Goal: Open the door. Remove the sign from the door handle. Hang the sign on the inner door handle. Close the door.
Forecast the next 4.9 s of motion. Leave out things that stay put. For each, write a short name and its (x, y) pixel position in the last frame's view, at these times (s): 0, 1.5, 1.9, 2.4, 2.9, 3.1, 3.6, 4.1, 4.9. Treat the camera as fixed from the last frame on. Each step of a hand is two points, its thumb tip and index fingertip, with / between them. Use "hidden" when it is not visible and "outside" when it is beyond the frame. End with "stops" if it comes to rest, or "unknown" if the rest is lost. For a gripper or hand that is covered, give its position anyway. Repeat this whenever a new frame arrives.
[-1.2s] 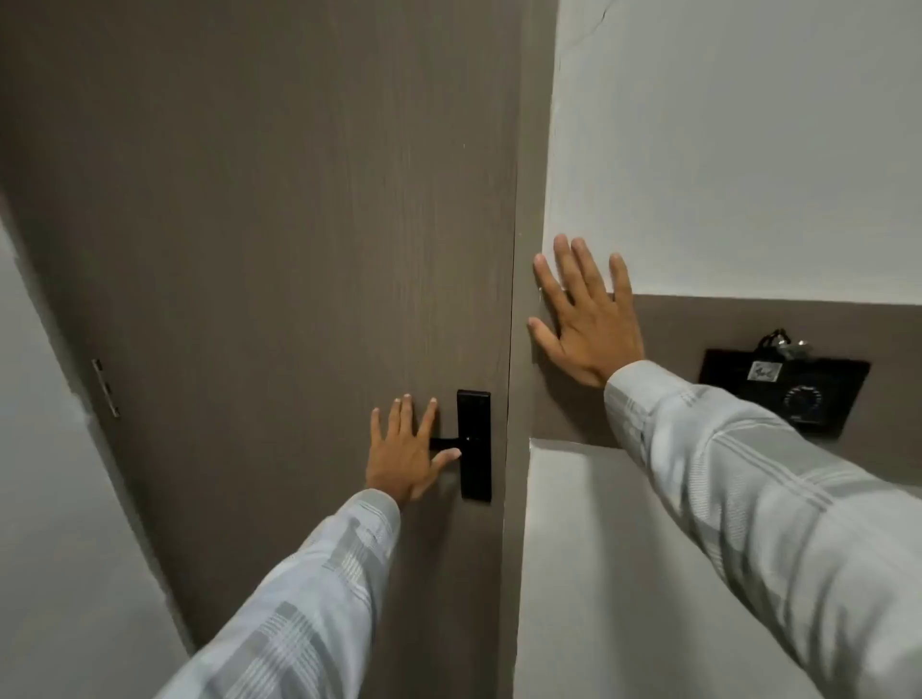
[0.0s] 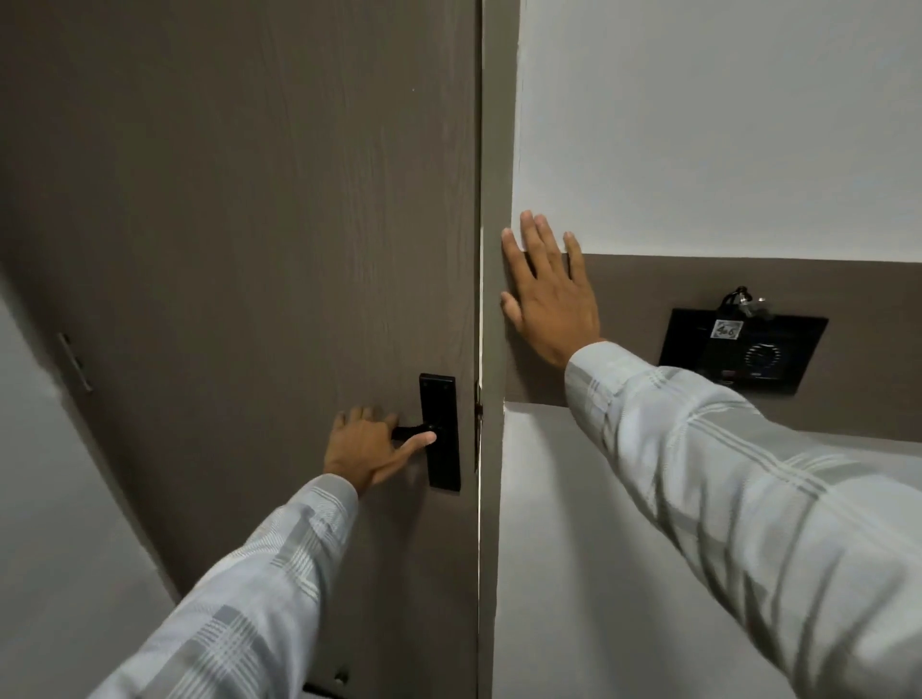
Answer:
brown wooden door with black lever handle: (281, 317) (158, 407) (127, 472) (138, 530) stops
white do-not-disturb hanger sign: hidden (299, 566) (290, 541) (555, 609) outside outside outside outside hidden
left hand: (428, 434)/(392, 427) (343, 643)/(265, 563) (287, 675)/(211, 599) (580, 686)/(539, 653) outside outside outside outside outside
right hand: (506, 289)/(512, 227) (302, 589)/(293, 536) (310, 525)/(308, 523) (550, 599)/(557, 589) outside outside outside outside (290, 565)/(271, 455)

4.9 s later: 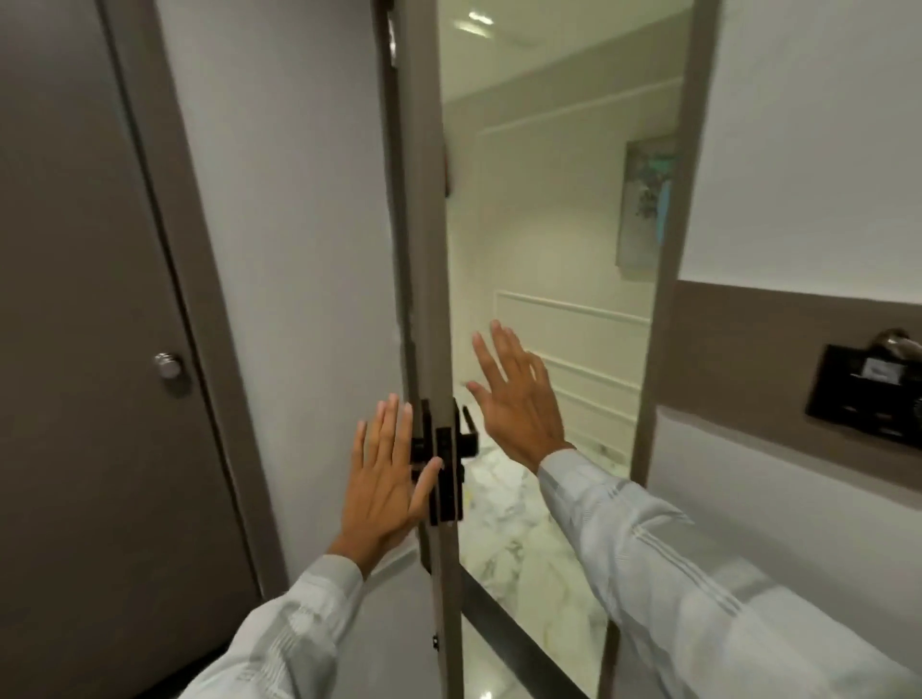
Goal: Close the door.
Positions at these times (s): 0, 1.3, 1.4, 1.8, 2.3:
brown wooden door with black lever handle: (431, 331) (513, 291) stops
left hand: (433, 461)/(403, 408) (556, 425)/(536, 401) (572, 421)/(548, 404) (596, 413)/(573, 422) (585, 383)/(569, 355)
right hand: (473, 387)/(479, 340) (601, 315)/(610, 272) (614, 310)/(625, 269) (616, 292)/(635, 261) (625, 289)/(640, 260)

